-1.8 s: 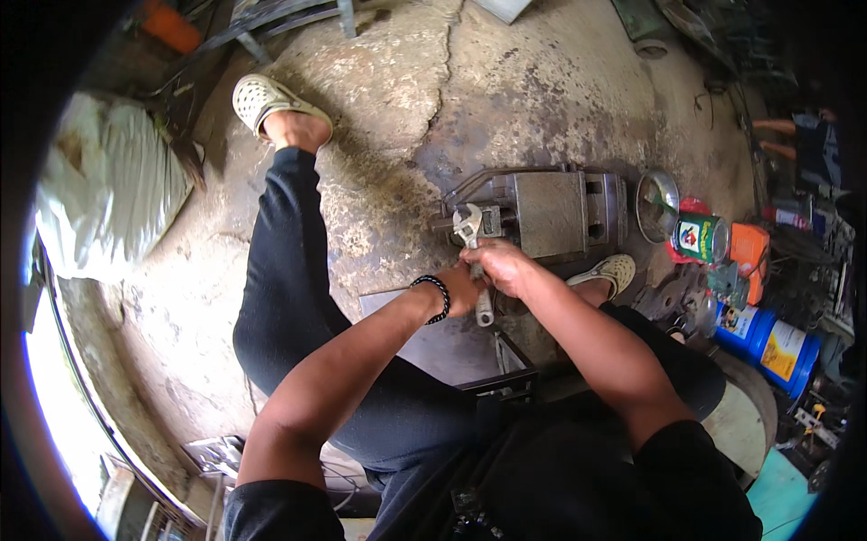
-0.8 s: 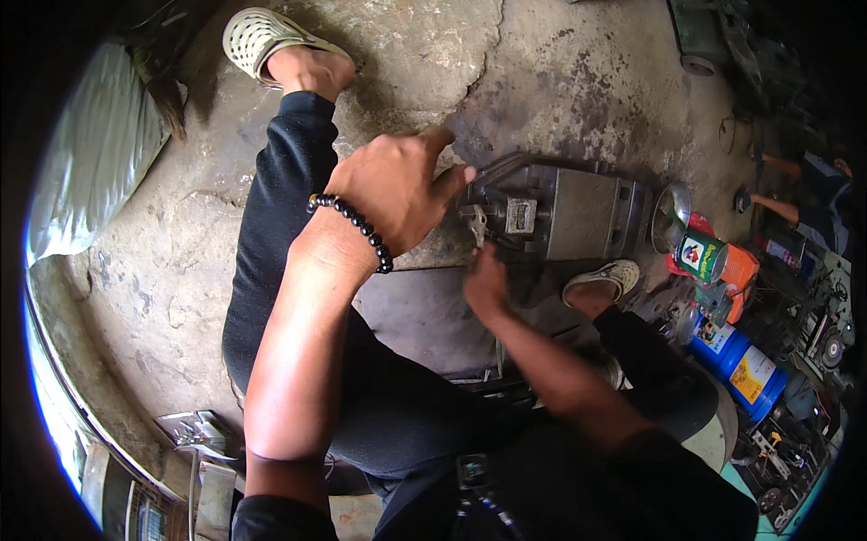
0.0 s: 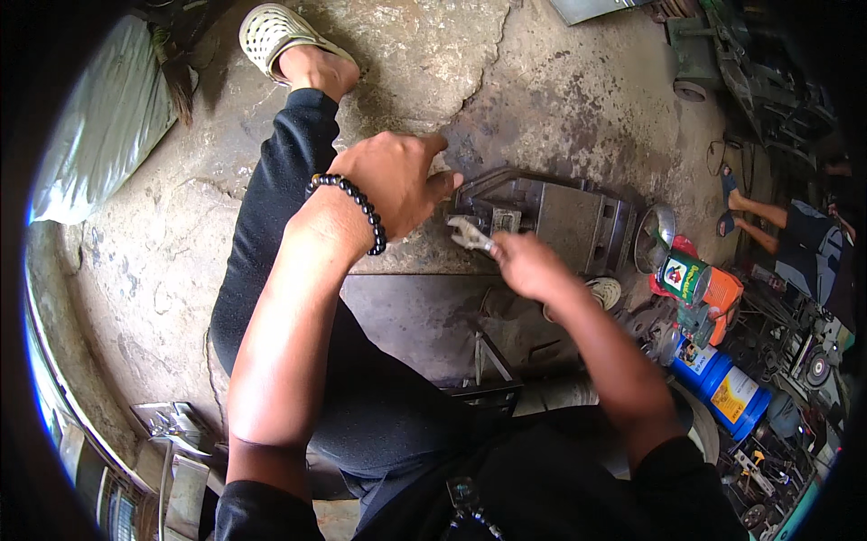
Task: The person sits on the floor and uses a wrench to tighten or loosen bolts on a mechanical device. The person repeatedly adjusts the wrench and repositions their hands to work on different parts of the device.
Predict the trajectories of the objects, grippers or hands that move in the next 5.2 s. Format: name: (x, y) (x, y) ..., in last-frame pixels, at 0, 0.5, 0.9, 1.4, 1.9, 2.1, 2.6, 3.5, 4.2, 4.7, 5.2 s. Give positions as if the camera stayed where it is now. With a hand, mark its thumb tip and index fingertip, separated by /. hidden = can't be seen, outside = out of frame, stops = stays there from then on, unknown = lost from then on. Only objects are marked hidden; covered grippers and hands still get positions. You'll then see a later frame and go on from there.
silver adjustable wrench: (493, 248) (447, 194) (460, 205) (454, 220) (438, 244) (440, 255) (495, 202) hidden (460, 274) (481, 194) (460, 172)
left hand: (453, 173)/(431, 154) (420, 227)/(421, 230) (435, 220)/(433, 221) (437, 212)/(438, 220) (434, 210)/(427, 211) (436, 211)/(427, 208) (445, 223)/(431, 227) (447, 220)/(439, 223) (444, 217)/(433, 223) (450, 222)/(435, 229) (447, 228)/(439, 226)
right hand: (494, 249)/(495, 249) (455, 188)/(463, 192) (486, 195)/(495, 188) (472, 216)/(466, 212) (435, 259)/(435, 257) (444, 273)/(442, 272) (507, 208)/(511, 214) (468, 226)/(470, 227) (461, 280)/(462, 278) (479, 196)/(481, 192) (460, 202)/(462, 200)

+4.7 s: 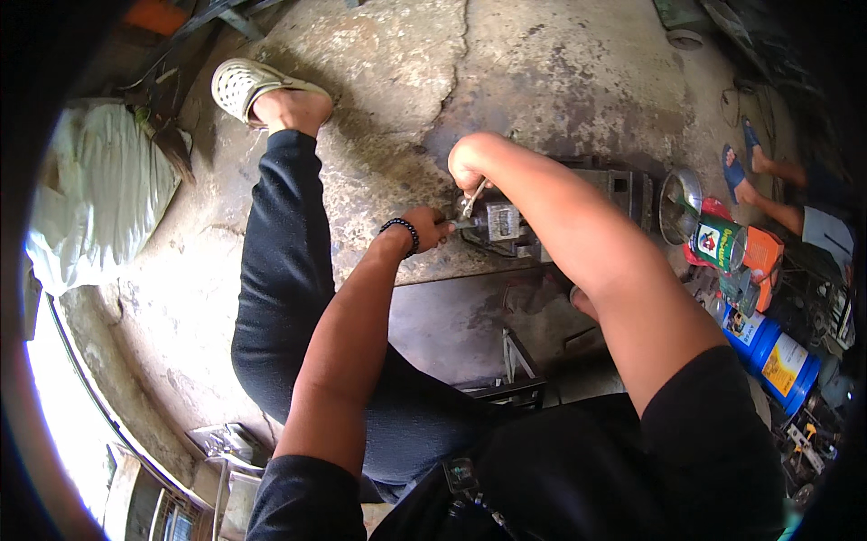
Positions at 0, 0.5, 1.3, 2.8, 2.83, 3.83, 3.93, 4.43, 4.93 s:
silver adjustable wrench: (477, 193) (453, 174) (465, 263) (469, 250) (466, 249) (466, 184) (467, 186) (477, 187) (457, 247)
right hand: (473, 196)/(477, 191) (458, 205)/(461, 202) (463, 269)/(467, 271) (463, 259)/(470, 263) (461, 256)/(467, 260) (467, 192)/(475, 190) (469, 194)/(475, 192) (469, 207)/(472, 204) (454, 260)/(455, 256)

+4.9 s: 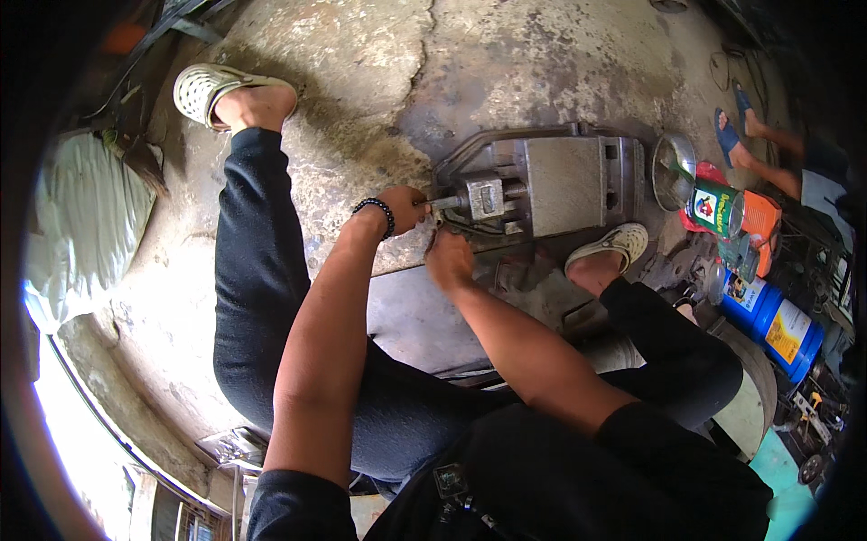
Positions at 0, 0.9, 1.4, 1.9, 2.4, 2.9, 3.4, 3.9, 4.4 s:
silver adjustable wrench: (442, 229) (443, 171) (459, 228) (452, 252) (570, 277) (571, 285) (570, 290) (559, 287) (557, 287)
threaded steel vise screw: (443, 203) (438, 207) (443, 206) (441, 201) (440, 201) (427, 199) (428, 199) (420, 195) (420, 200)
left hand: (429, 209)/(421, 213) (430, 211)/(421, 214) (433, 209)/(428, 212) (429, 207)/(419, 207) (449, 212)/(430, 215) (430, 213)/(417, 204) (433, 205)/(418, 207) (424, 207)/(413, 193) (414, 210)/(406, 203)
right hand: (439, 242)/(440, 238) (448, 182)/(460, 174) (461, 233)/(466, 238) (452, 264)/(459, 269) (559, 284)/(562, 286) (565, 277)/(563, 284) (560, 284)/(559, 296) (549, 279)/(548, 293) (548, 279)/(548, 292)

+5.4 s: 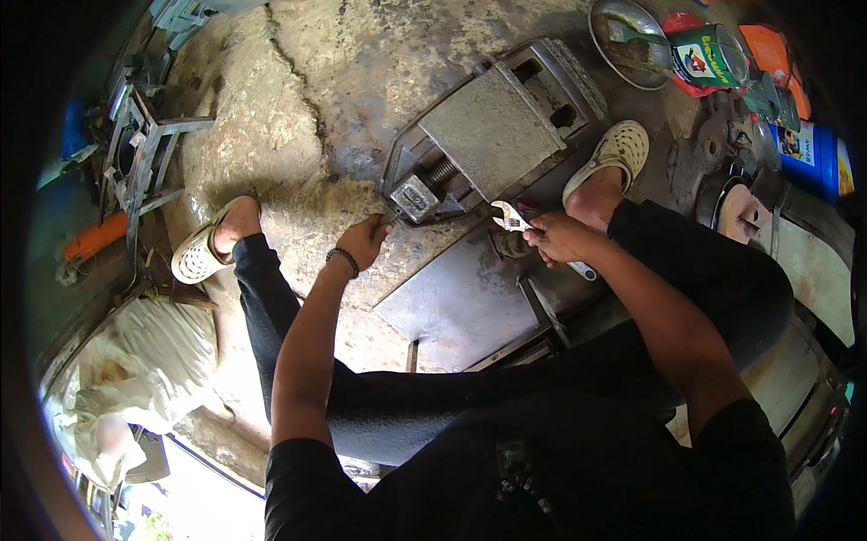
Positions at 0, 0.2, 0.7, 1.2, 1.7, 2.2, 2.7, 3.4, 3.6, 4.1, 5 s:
silver adjustable wrench: (540, 238) (540, 235) (541, 236) (544, 242) (739, 160) (745, 127) (736, 120) (748, 138) (712, 121) (678, 96) (680, 105)
left hand: (390, 226)/(381, 226) (391, 223)/(387, 230) (393, 227)/(385, 220) (388, 223)/(389, 230) (390, 230)/(379, 222) (386, 228)/(381, 239) (386, 230)/(379, 223) (384, 233)/(378, 223) (388, 227)/(387, 231) (397, 217)/(404, 220) (396, 214)/(401, 218)
right hand: (523, 233)/(537, 245) (524, 232)/(537, 243) (523, 231)/(533, 243) (526, 239)/(537, 250) (720, 98)/(696, 107) (734, 67)/(707, 70) (729, 74)/(700, 85) (745, 92)/(711, 99) (700, 97)/(682, 99) (659, 68)/(646, 91) (654, 74)/(647, 97)

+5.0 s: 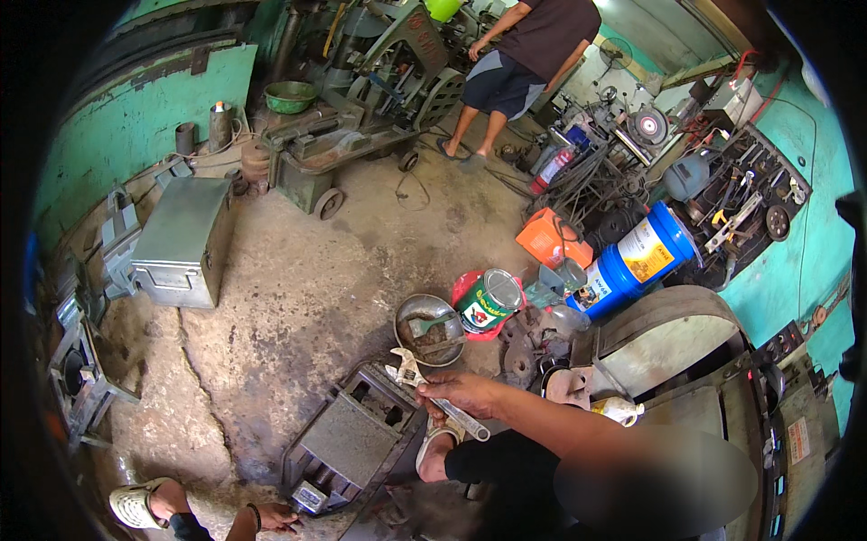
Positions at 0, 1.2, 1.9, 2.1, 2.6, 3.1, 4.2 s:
silver adjustable wrench: (439, 395) (427, 399) (434, 400) (429, 405) (420, 425) (406, 426) (422, 422)
right hand: (417, 387)/(420, 401) (408, 395)/(411, 408) (413, 393)/(415, 408) (409, 400)/(413, 415) (409, 430)/(419, 428) (402, 436)/(406, 430) (414, 433)/(423, 434)

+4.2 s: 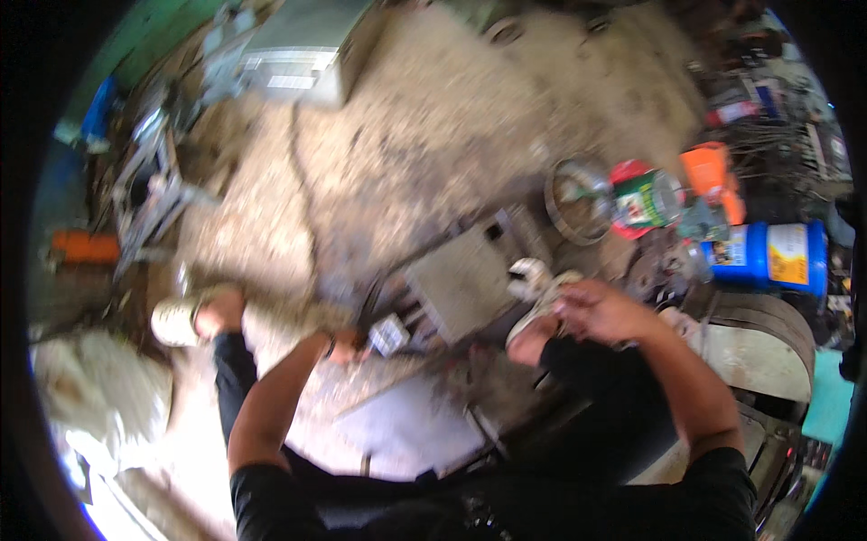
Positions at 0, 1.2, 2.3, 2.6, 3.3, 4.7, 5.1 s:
silver adjustable wrench: (566, 298) (575, 315) (573, 316) (577, 316) (575, 314) (459, 354) (365, 308)
right hand: (554, 308)/(558, 310) (562, 315)/(572, 329) (565, 314)/(571, 329) (569, 314)/(574, 327) (566, 310)/(570, 322) (449, 354)/(454, 348) (367, 310)/(373, 308)

